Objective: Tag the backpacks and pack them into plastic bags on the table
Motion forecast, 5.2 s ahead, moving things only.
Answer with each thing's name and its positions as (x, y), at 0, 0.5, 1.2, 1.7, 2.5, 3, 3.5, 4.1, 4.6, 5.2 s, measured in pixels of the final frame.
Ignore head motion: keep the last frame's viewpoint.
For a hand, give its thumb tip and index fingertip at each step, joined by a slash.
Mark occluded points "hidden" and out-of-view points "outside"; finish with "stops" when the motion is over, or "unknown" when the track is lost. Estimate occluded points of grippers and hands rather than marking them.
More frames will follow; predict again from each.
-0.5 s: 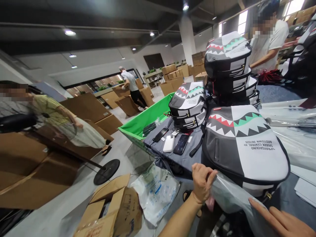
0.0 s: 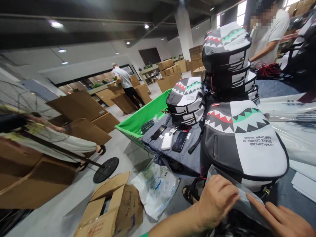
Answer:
black and white shark-tooth backpack: (243, 145) (243, 145) (243, 145) (243, 145) (252, 134) (254, 138) (251, 139) (244, 142) stops
translucent white wrapping sheet: (239, 197) (259, 208) (243, 196) (246, 200) (263, 179) (273, 187) (266, 193) (245, 188) (251, 191) (249, 190)
left hand: (238, 197)/(239, 194) (238, 205)/(238, 197) (237, 200)/(232, 197) (238, 206)/(230, 196) (242, 187)/(234, 169) (251, 186)/(240, 177) (239, 185)/(234, 184) (229, 185)/(226, 176) (234, 185)/(232, 185) (235, 187)/(230, 184)

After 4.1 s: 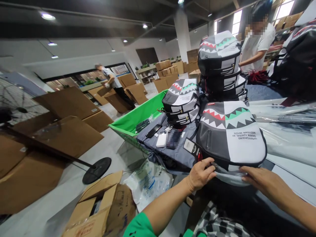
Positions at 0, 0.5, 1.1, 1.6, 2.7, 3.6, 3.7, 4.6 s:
translucent white wrapping sheet: (230, 178) (234, 179) (232, 178) (230, 179) (245, 183) (237, 173) (238, 173) (269, 178)
left hand: (217, 176)/(214, 168) (220, 175)/(219, 175) (220, 176)/(217, 174) (213, 173)/(214, 175) (241, 185)/(228, 191) (220, 166)/(223, 164) (222, 173)/(224, 164) (273, 187)/(263, 197)

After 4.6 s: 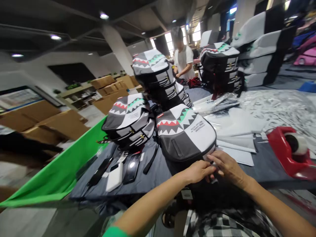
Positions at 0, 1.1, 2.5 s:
left hand: (217, 167)/(216, 178) (212, 172)/(208, 177) (209, 172)/(208, 163)

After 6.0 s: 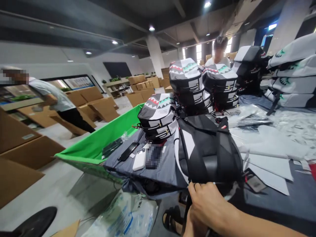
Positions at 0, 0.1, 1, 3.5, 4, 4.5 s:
black and white shark-tooth backpack: (208, 150) (208, 153) (199, 143) stops
translucent white wrapping sheet: (228, 194) (200, 199) (192, 187) stops
translucent white wrapping sheet: hidden hidden (263, 147) outside (245, 198) (234, 194)
black hang tag with white label: (254, 182) (254, 182) (240, 198) hidden (218, 214) (216, 212)
right hand: (195, 196)/(194, 200) (215, 197)/(211, 193) unknown

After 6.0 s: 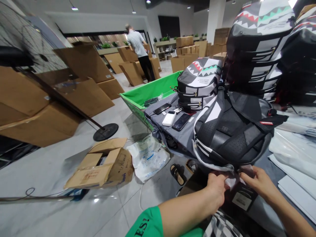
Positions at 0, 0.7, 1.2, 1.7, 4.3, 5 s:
translucent white wrapping sheet: (239, 175) (232, 173) (233, 171) (234, 171) (249, 210) (250, 211)
black hang tag with white label: (242, 197) hidden hidden hidden (235, 204) (235, 204)
left hand: (229, 174)/(224, 169) (230, 170)/(226, 172) (236, 174)/(234, 170) (229, 172)/(224, 170) (234, 170)/(231, 171) (236, 176)/(228, 173)
right hand: (238, 173)/(241, 178) (236, 172)/(235, 171) (236, 183)/(232, 176) (239, 174)/(239, 170) outside/(306, 208) unknown

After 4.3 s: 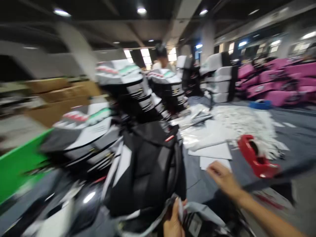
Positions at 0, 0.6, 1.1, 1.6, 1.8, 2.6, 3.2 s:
translucent white wrapping sheet: (202, 212) (202, 213) (201, 213) (197, 217) (194, 215) (194, 214) (190, 213)
black hang tag with white label: (194, 224) (194, 225) (193, 225) (188, 228) stops
left hand: (176, 193)/(176, 194) (178, 199)/(176, 201) (179, 199)/(173, 199) (175, 201)/(173, 197) (174, 202)/(172, 195) (172, 201)/(170, 198) (174, 198)/(169, 197)
right hand: (208, 172)/(208, 175) (268, 155)/(267, 161) unknown

